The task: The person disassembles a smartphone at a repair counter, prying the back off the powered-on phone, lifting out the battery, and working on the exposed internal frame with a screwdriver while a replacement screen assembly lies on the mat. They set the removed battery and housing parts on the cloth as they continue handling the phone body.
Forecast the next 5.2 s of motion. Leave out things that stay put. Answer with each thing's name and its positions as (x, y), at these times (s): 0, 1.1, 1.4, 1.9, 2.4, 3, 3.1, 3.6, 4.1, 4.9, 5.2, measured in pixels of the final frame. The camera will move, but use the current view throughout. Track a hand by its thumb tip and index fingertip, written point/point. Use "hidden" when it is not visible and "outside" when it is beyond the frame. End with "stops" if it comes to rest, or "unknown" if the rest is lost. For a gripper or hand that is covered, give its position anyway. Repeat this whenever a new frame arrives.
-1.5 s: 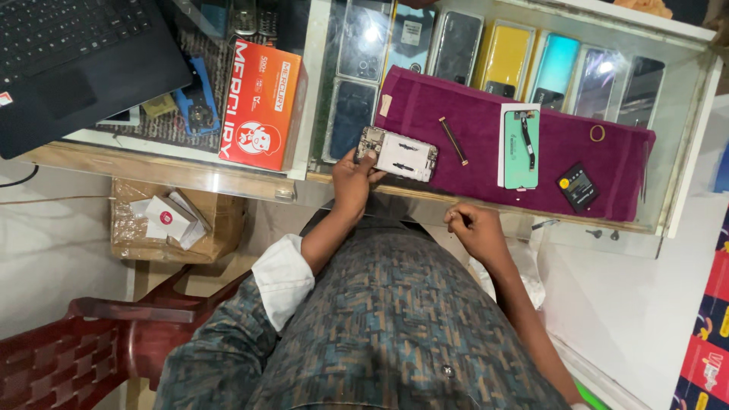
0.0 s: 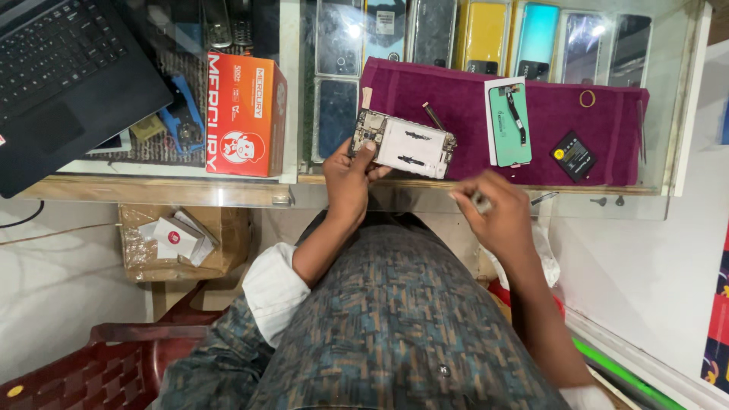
opened smartphone body with white battery bay: (403, 145) (413, 150) (416, 154) (416, 150) (412, 147) (418, 147) (415, 143) (415, 141) (409, 136) (405, 128) (399, 127)
left hand: (372, 142)/(376, 133) (383, 144)/(388, 137) (389, 148)/(394, 141) (389, 145)/(395, 138) (385, 143)/(387, 136) (395, 144)/(398, 137) (389, 141)/(392, 134) (391, 138)/(395, 131) (383, 134)/(385, 124) (375, 130)/(379, 122) (371, 131)/(374, 120)
right hand: (453, 197)/(458, 190) (443, 170)/(446, 167) (450, 178)/(449, 173) (445, 175)/(444, 159) (445, 169)/(447, 167) (447, 173)/(447, 167) (444, 167)/(445, 163) (444, 171)/(446, 160) (440, 159)/(440, 154) (450, 156)/(458, 154) (457, 156)/(466, 152)

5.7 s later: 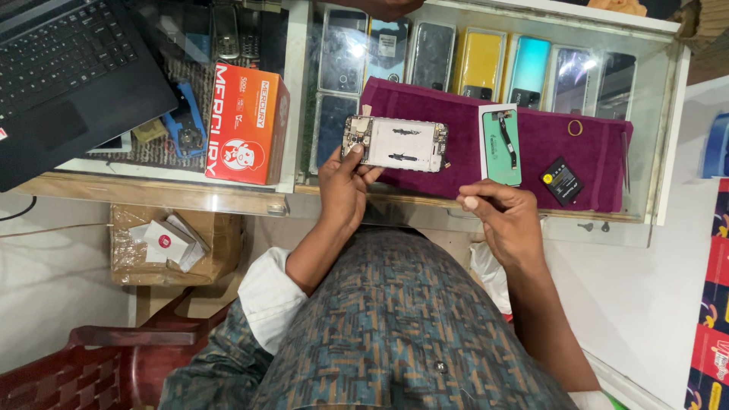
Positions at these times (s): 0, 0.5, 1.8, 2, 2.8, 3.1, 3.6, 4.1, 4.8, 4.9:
opened smartphone body with white battery bay: (394, 143) (395, 139) (423, 189) (417, 190) (415, 196) (415, 199) (408, 181) (378, 156) (385, 155) (400, 156)
thin dark flex cable: (433, 143) (433, 143) (433, 143) (433, 143) (433, 143) (433, 143) (433, 143) (435, 144) (516, 131) (541, 137)
left hand: (359, 145)/(366, 139) (356, 141)/(364, 131) (399, 174)/(407, 165) (401, 181)/(408, 173) (394, 182)/(404, 175) (394, 182)/(404, 177) (376, 171)/(384, 160) (354, 159)/(360, 154) (373, 155)/(378, 149) (391, 152)/(394, 148)
right hand: (466, 202)/(465, 190) (467, 226)/(463, 218) (454, 218)/(458, 209) (418, 226)/(419, 215) (414, 256)/(412, 221) (408, 279)/(413, 227) (467, 236)/(483, 207) (442, 176)/(452, 160) (523, 145)/(531, 139) (544, 146)/(553, 142)

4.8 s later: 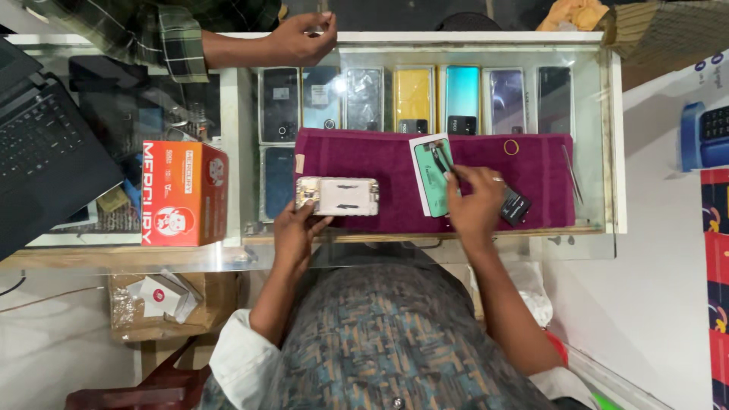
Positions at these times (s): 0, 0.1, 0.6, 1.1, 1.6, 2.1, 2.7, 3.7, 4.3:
opened smartphone body with white battery bay: (337, 196) (354, 194) (372, 186) (367, 174) (373, 163) (385, 170) stops
thin dark flex cable: (447, 162) (475, 163) (485, 160) stops
left hand: (310, 203)/(316, 196) (328, 197)/(334, 191) (350, 185)/(334, 177) (346, 171)/(340, 170) (319, 214)/(319, 202) (221, 286)/(220, 285) (207, 209)/(140, 175) (199, 196)/(133, 163) (200, 196)/(129, 170)
right hand: (448, 177)/(455, 170) (473, 174)/(480, 169) (424, 194)/(430, 169) (371, 200)/(359, 159) (360, 185)/(359, 153) (246, 188)/(260, 137) (299, 153)/(321, 97) (304, 177)/(302, 134) (268, 195)/(266, 154)

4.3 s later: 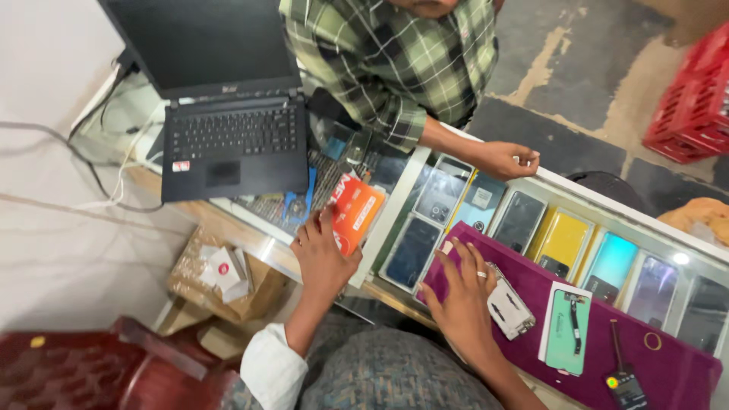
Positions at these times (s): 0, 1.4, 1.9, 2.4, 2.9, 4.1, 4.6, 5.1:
opened smartphone body with white battery bay: (503, 303) (497, 295) (478, 298) (477, 336) outside (456, 392) (442, 381) (448, 319)
left hand: (358, 248)/(327, 205) (444, 355)/(434, 353) (449, 339)/(447, 328) (472, 322)/(475, 321) (490, 365)/(492, 366) (486, 348)/(485, 349) (471, 339)/(474, 339) (455, 305)/(459, 305)
right hand: (422, 285)/(441, 252) (489, 319)/(508, 287) (477, 318)/(504, 287) (467, 349)/(524, 316) (511, 386)/(508, 374) (502, 377)/(503, 364) (490, 369)/(490, 357) (491, 327)/(496, 311)

